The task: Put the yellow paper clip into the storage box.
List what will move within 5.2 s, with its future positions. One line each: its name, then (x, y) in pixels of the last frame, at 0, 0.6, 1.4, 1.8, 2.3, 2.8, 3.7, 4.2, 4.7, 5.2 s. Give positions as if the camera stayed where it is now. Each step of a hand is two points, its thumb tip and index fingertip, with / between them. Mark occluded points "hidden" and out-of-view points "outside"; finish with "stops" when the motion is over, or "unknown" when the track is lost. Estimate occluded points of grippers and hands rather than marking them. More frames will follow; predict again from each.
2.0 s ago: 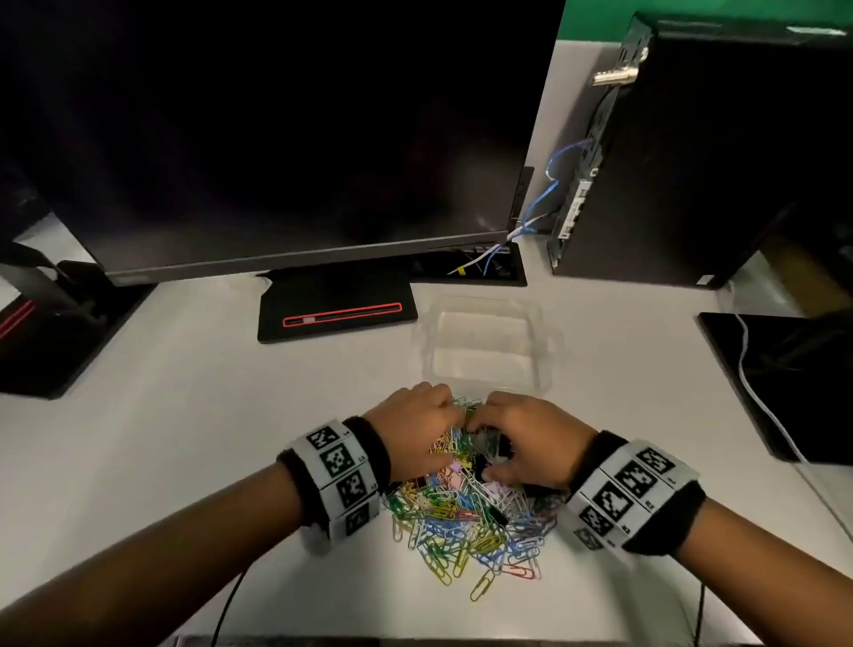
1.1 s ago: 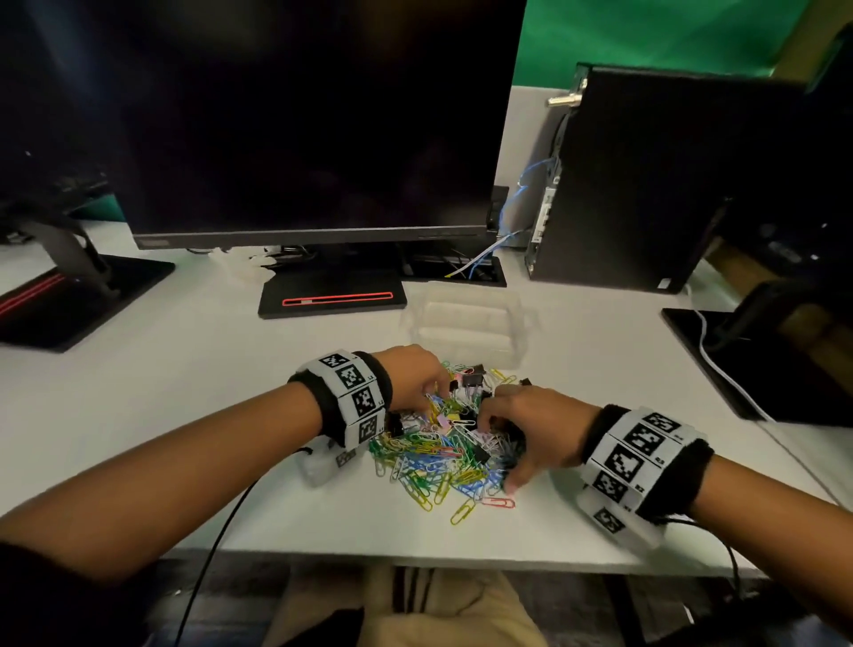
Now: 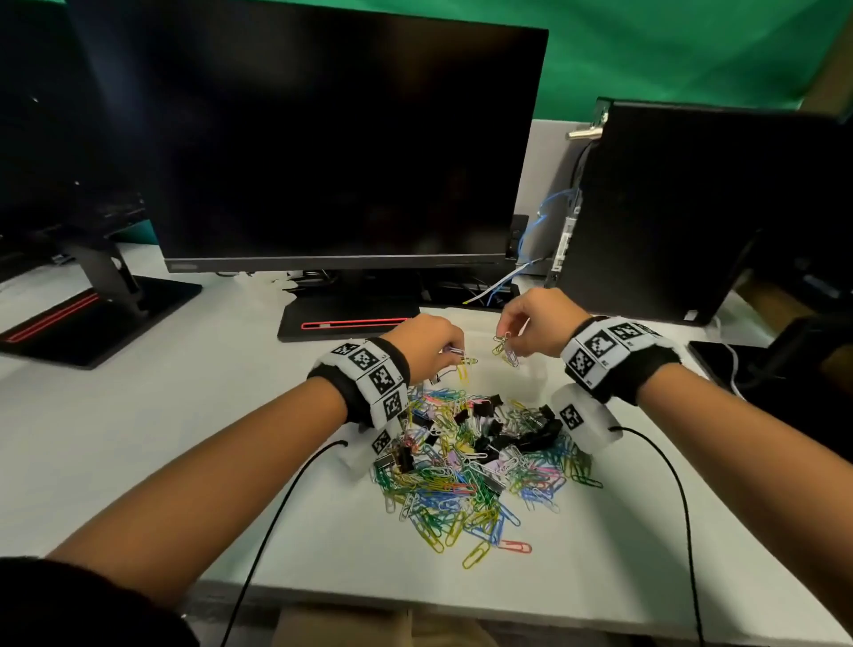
yellow paper clip: (462, 368) (467, 349) (467, 349) (467, 349) (467, 349) hidden hidden hidden hidden hidden
left hand: (464, 352)/(460, 350) (464, 344)/(475, 342) (469, 506)/(496, 458) (470, 465)/(487, 459) (475, 414)/(478, 413) (482, 349)/(479, 347) (470, 345)/(486, 347) (471, 453)/(477, 434) (453, 507)/(479, 461) (462, 466)/(470, 459)
right hand: (509, 345)/(500, 340) (513, 362)/(499, 360) (520, 505)/(495, 455) (515, 461)/(496, 455) (501, 390)/(498, 383) (489, 349)/(482, 346) (506, 362)/(490, 365) (513, 409)/(501, 403) (500, 504)/(488, 447) (499, 489)/(490, 445)

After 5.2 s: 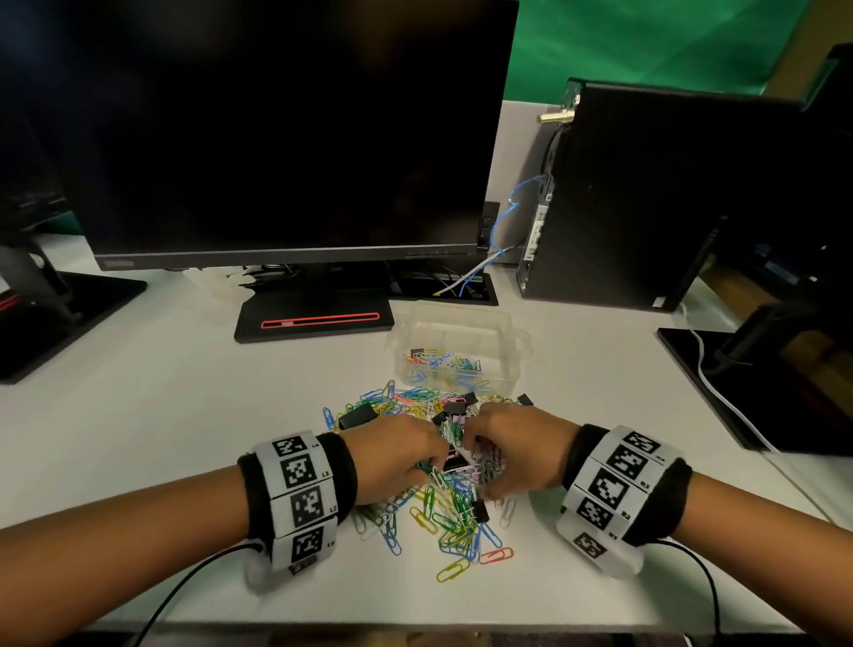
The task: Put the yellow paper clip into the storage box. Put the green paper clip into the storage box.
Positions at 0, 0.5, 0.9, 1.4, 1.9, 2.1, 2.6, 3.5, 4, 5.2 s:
green paper clips: hidden (433, 409) (438, 341) (436, 312) (393, 312) (395, 314) (402, 318) (427, 322) hidden hidden
pale paper clips: hidden (476, 470) (474, 359) hidden hidden hidden hidden hidden hidden hidden
small black binder clip: (417, 352) (417, 352) (417, 352) (417, 352) (417, 352) (419, 352) (430, 356) (462, 339) (493, 326) hidden
left hand: (437, 472)/(445, 463) (432, 422)/(434, 406) (436, 352)/(435, 341) (432, 319)/(429, 313) (387, 318)/(387, 311) (389, 318)/(390, 312) (395, 323)/(395, 317) (420, 327)/(418, 322) (439, 339)/(450, 337) (468, 588)/(512, 514)
right hand: (476, 493)/(465, 446) (488, 466)/(471, 463) (482, 363)/(470, 359) (482, 347)/(466, 347) (426, 356)/(417, 344) (414, 358)/(422, 353) (437, 356)/(421, 353) (455, 356)/(464, 340) (499, 330)/(488, 330) (541, 490)/(535, 429)

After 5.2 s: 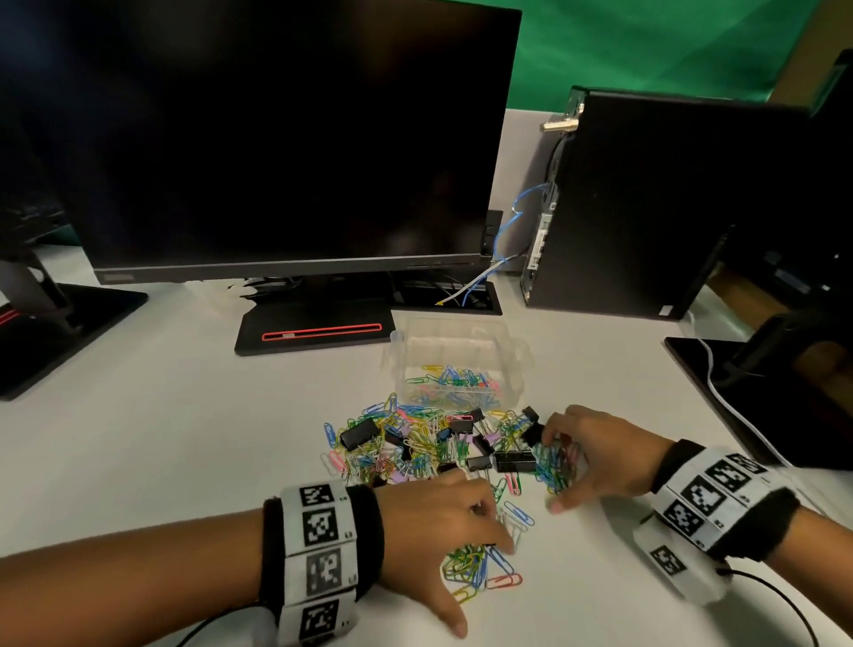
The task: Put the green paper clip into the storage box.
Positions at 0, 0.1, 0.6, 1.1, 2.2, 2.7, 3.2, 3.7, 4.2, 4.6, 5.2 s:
large black binder clip: (514, 462) (514, 462) (514, 462) (514, 462) (514, 462) (499, 485) (519, 479) (610, 463) stops
small black binder clip: hidden hidden hidden hidden hidden hidden hidden (409, 409) (306, 423) stops
left hand: (474, 616)/(519, 536) (475, 602)/(511, 531) (448, 498)/(473, 513) (444, 426)/(451, 423) (429, 424)/(445, 429) (472, 488)/(480, 475) (475, 495)/(483, 495) (418, 410)/(423, 420) (309, 405)/(316, 411) (339, 422)/(333, 393) (402, 540)/(416, 490)
right hand: (548, 510)/(541, 445) (541, 507)/(532, 447) (543, 497)/(535, 491) (544, 433)/(532, 430) (494, 386)/(476, 388) (502, 469)/(488, 456) (508, 493)/(506, 468) (583, 445)/(585, 445) (558, 456)/(545, 445) (512, 507)/(506, 453) (473, 572)/(451, 487)

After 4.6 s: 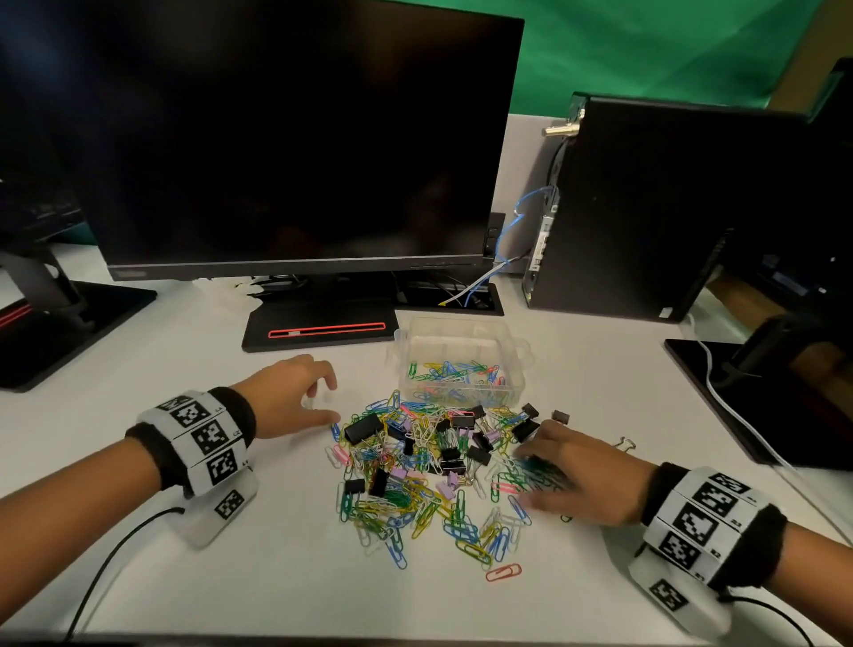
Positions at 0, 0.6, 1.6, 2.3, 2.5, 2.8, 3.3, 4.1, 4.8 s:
small black binder clip: hidden hidden hidden hidden hidden hidden (401, 472) (312, 445) (307, 447)
left hand: (344, 416)/(338, 389) (405, 530)/(418, 483) (425, 426)/(419, 436) (431, 346)/(448, 347) (432, 350)/(455, 343) (422, 436)/(435, 433) (412, 482)/(416, 472) (331, 436)/(328, 444) (344, 489)/(366, 480)
right hand: (513, 500)/(507, 449) (474, 562)/(453, 480) (497, 441)/(495, 434) (499, 352)/(476, 356) (506, 362)/(485, 366) (522, 440)/(504, 445) (490, 535)/(470, 469) (493, 501)/(482, 488) (412, 509)/(373, 487)

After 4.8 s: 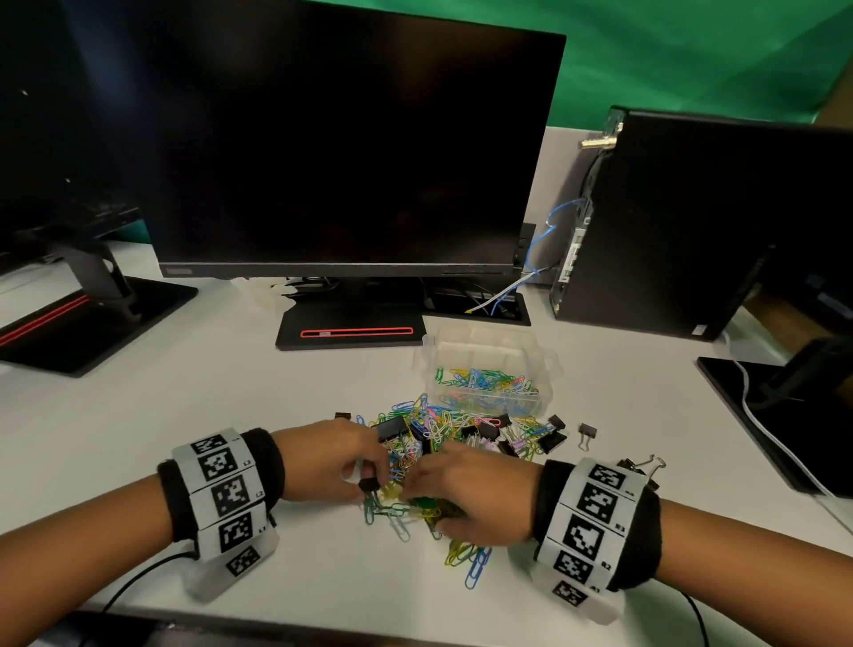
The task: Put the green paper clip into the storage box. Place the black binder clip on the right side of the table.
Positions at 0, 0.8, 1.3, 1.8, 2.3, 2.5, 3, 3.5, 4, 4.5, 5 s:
bunch of colored paper clips: (433, 510) (491, 551) (517, 512) (519, 513) (518, 508) (519, 505) (525, 472) (500, 366) (486, 377) hidden hidden
left hand: (372, 488)/(392, 480) (393, 518)/(411, 498) (435, 567)/(474, 498) (468, 545)/(489, 512) (507, 537)/(535, 459) (513, 522)/(525, 471) (511, 476)/(513, 453) (489, 364)/(481, 370) (458, 357)/(472, 353) (471, 396)/(486, 403) (470, 486)/(479, 459)
right hand: (438, 512)/(399, 487) (500, 554)/(466, 537) (574, 533)/(535, 462) (563, 521)/(547, 482) (519, 569)/(527, 475) (509, 543)/(521, 485) (542, 493)/(548, 481) (515, 374)/(523, 371) (511, 371)/(497, 370) (521, 433)/(512, 431) (506, 468)/(502, 447)

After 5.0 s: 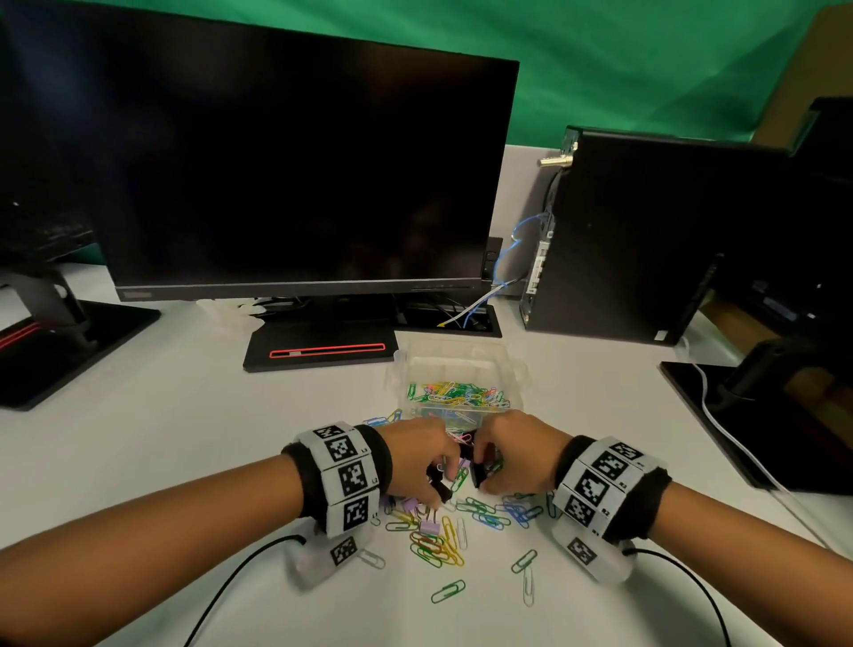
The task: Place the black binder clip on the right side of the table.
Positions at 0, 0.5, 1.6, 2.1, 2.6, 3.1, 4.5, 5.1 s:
black binder clip: (478, 472) (556, 453) hidden (571, 462) (571, 462) hidden hidden hidden
black binder clip: hidden (523, 452) (542, 445) (566, 422) (570, 415) hidden hidden hidden
small black binder clip: hidden hidden hidden (423, 452) (353, 415) hidden hidden (337, 419)
black binder clip: hidden (466, 462) (466, 462) (466, 462) (466, 462) (466, 462) (472, 465) (482, 470)
left hand: (443, 503)/(452, 474) (442, 498)/(438, 479) (432, 477)/(446, 454) (423, 459)/(442, 434) (356, 416)/(369, 407) (353, 420)/(358, 411) (420, 460)/(433, 450) (420, 467)/(418, 470)
right hand: (479, 483)/(475, 461) (552, 468)/(553, 448) (541, 457)/(526, 436) (577, 436)/(554, 418) (555, 428)/(542, 420) (540, 440)/(524, 431) (481, 471)/(451, 459) (476, 485)/(469, 473)

